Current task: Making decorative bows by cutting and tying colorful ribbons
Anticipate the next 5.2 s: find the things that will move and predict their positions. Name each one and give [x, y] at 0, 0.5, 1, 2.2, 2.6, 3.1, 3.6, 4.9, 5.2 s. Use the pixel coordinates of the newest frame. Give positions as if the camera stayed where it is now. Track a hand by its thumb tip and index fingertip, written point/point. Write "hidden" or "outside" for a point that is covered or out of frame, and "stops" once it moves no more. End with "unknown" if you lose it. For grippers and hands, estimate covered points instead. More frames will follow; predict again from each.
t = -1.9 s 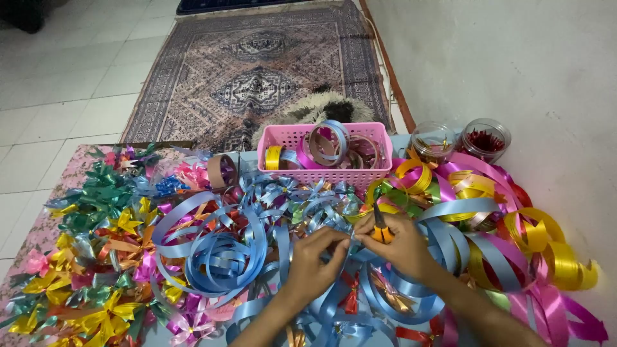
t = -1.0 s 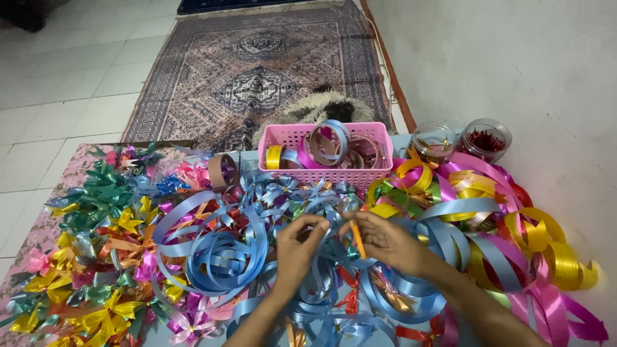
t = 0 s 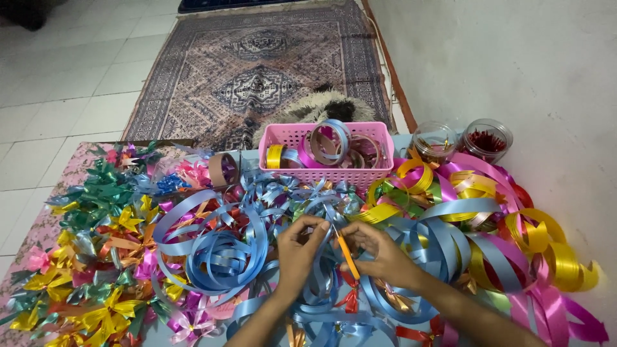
orange-handled scissors: [345, 251] [345, 249] [351, 252] [371, 215] [381, 202] [389, 221] [363, 254] [384, 231] [383, 229]
light blue ribbon strip: [323, 253] [321, 253] [316, 252] [249, 241] stops
light blue ribbon strip: hidden hidden hidden [379, 255] [345, 224] [348, 203] [328, 216] [349, 251] [347, 258]
left hand: [328, 227]/[328, 228] [324, 224]/[326, 224] [318, 225]/[320, 225] [367, 279]/[366, 249] [325, 235]/[330, 224] [334, 239]/[335, 235] [317, 227]/[321, 213] [349, 242]/[346, 235] [349, 244]/[346, 238]
right hand: [343, 272]/[338, 242] [344, 269]/[339, 244] [350, 270]/[338, 238] [368, 238]/[357, 197] [387, 223]/[374, 181] [373, 236]/[362, 211] [348, 255]/[350, 246] [357, 241]/[358, 214] [359, 234]/[361, 227]

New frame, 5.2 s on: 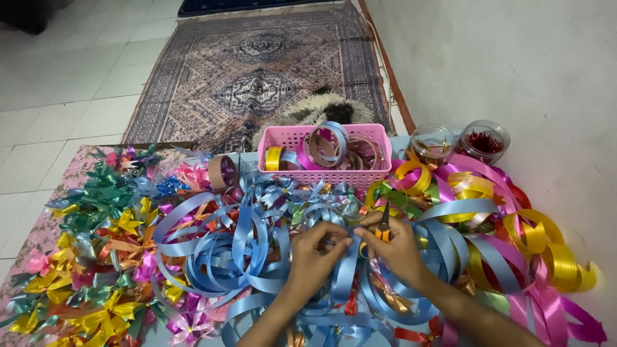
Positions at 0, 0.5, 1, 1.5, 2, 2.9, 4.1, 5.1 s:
orange-handled scissors: [383, 229] [384, 228] [385, 228] [389, 234] [387, 233] [386, 228] [353, 250] [353, 249]
light blue ribbon strip: [347, 258] [352, 259] [359, 260] [347, 265] [346, 261] [345, 247] [328, 251] [326, 251]
left hand: [349, 244]/[346, 238] [346, 241]/[346, 237] [349, 242]/[350, 238] [349, 250]/[349, 247] [350, 251]/[350, 247] [351, 247]/[352, 243] [330, 229]/[330, 225] [326, 228]/[327, 225]
right hand: [359, 234]/[361, 228] [360, 235]/[358, 229] [361, 235]/[359, 228] [365, 244]/[358, 236] [364, 247]/[364, 244] [360, 240]/[362, 234] [353, 271]/[346, 238] [352, 264]/[348, 244]

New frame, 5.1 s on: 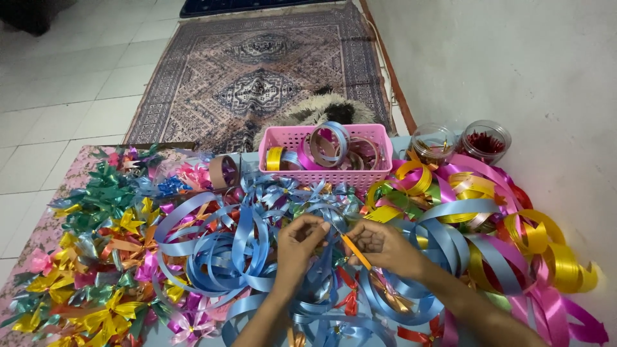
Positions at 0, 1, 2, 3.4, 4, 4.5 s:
orange-handled scissors: [353, 249] [356, 248] [378, 210] [392, 224] [381, 230] hidden
light blue ribbon strip: [326, 251] [333, 252] [273, 241] [255, 242] stops
light blue ribbon strip: hidden hidden hidden [355, 234] [345, 222] [304, 232]
curled yellow ribbon: [382, 214] [382, 214] hidden [365, 201] [381, 198] [383, 204]
left hand: [326, 228]/[327, 225] [335, 234]/[336, 232] [274, 206]/[262, 194] [343, 244]/[349, 231] [337, 231]/[324, 238] [301, 215]/[301, 226]
right hand: [352, 264]/[348, 243] [353, 267]/[348, 240] [367, 229]/[380, 185] [373, 231]/[373, 223] [357, 235]/[358, 220] [333, 308]/[314, 295]

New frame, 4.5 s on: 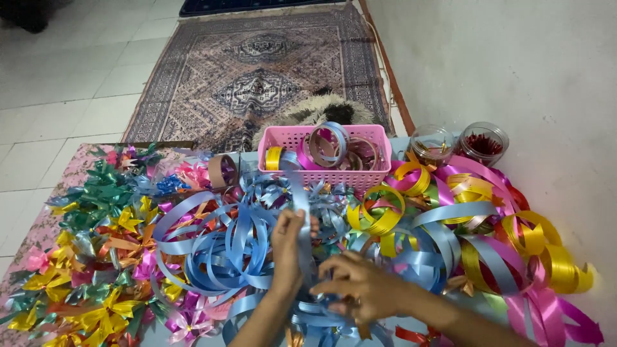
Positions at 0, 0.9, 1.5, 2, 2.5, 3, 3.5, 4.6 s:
light blue ribbon strip: [304, 231] [339, 220] [352, 242] [343, 255] [344, 260] [343, 263] [342, 264] [350, 251]
left hand: [301, 215]/[301, 225] [324, 225]/[327, 215] [343, 242]/[350, 233] [343, 241]/[344, 236] [351, 249]/[350, 246] [350, 246]/[348, 242] [348, 245]/[347, 241] [348, 252]/[349, 246]
right hand: [332, 308]/[313, 295] [370, 236]/[363, 223] [357, 243]/[366, 219] [353, 246]/[352, 226] [353, 241]/[355, 235] [354, 241]/[356, 240] stops

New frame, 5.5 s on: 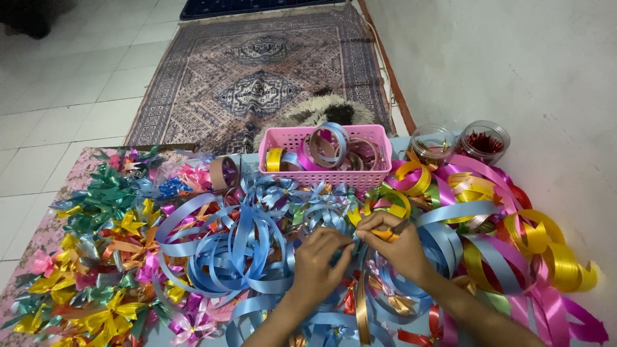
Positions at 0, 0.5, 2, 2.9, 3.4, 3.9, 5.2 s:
orange-handled scissors: [383, 233] [368, 233] [346, 256] [354, 253] [398, 235] hidden [396, 223]
light blue ribbon strip: [355, 247] [326, 245] [327, 246] [327, 247] [290, 236] [275, 240] hidden
copper-gold ribbon strip: [362, 307] [362, 307] [362, 307] [362, 307] [362, 307] [362, 307] [263, 223]
left hand: [351, 249]/[350, 244] [334, 234]/[334, 231] [330, 230]/[331, 231] [330, 233]/[331, 233] [300, 226]/[294, 210] [275, 220]/[266, 190] [305, 200]/[305, 201]
right hand: [360, 237]/[363, 234] [376, 256]/[352, 218] [347, 274]/[340, 248] [351, 274]/[338, 237] [410, 244]/[372, 214] [378, 265]/[362, 252] [372, 226]/[368, 221]

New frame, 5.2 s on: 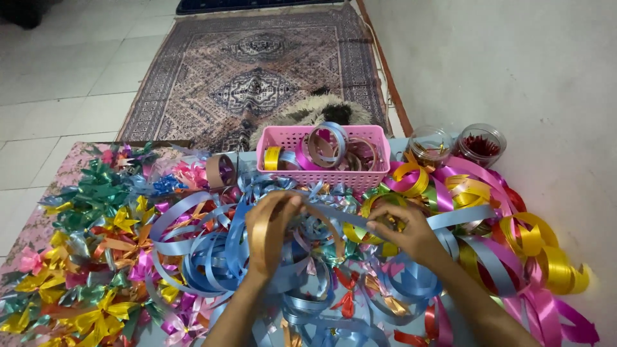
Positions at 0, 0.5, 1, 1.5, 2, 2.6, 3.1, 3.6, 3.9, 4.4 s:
orange-handled scissors: [395, 223] [427, 211] [399, 231] [380, 255] [394, 251] [376, 246] [379, 241] [381, 235] [385, 236] [386, 237]
light blue ribbon strip: [353, 220] [387, 236] [353, 222] [345, 256] [324, 231] [342, 238] [347, 241] [353, 247] [358, 250] [359, 251]
copper-gold ribbon strip: [262, 222] [242, 217] hidden hidden hidden hidden hidden hidden hidden hidden
left hand: [305, 199]/[304, 200] [258, 212]/[264, 199] [346, 255]/[329, 196] [304, 214]/[308, 200] [291, 204]/[284, 192] [336, 234]/[336, 229] [340, 230]/[335, 234] [350, 241]/[350, 239] stops
right hand: [371, 226]/[367, 221] [397, 204]/[394, 200] [369, 239]/[377, 227] [363, 263]/[349, 265] [364, 261]/[357, 261] [353, 251]/[351, 252] [354, 246]/[360, 244] [359, 240]/[360, 223] [362, 236]/[362, 234] [360, 238]/[362, 238]

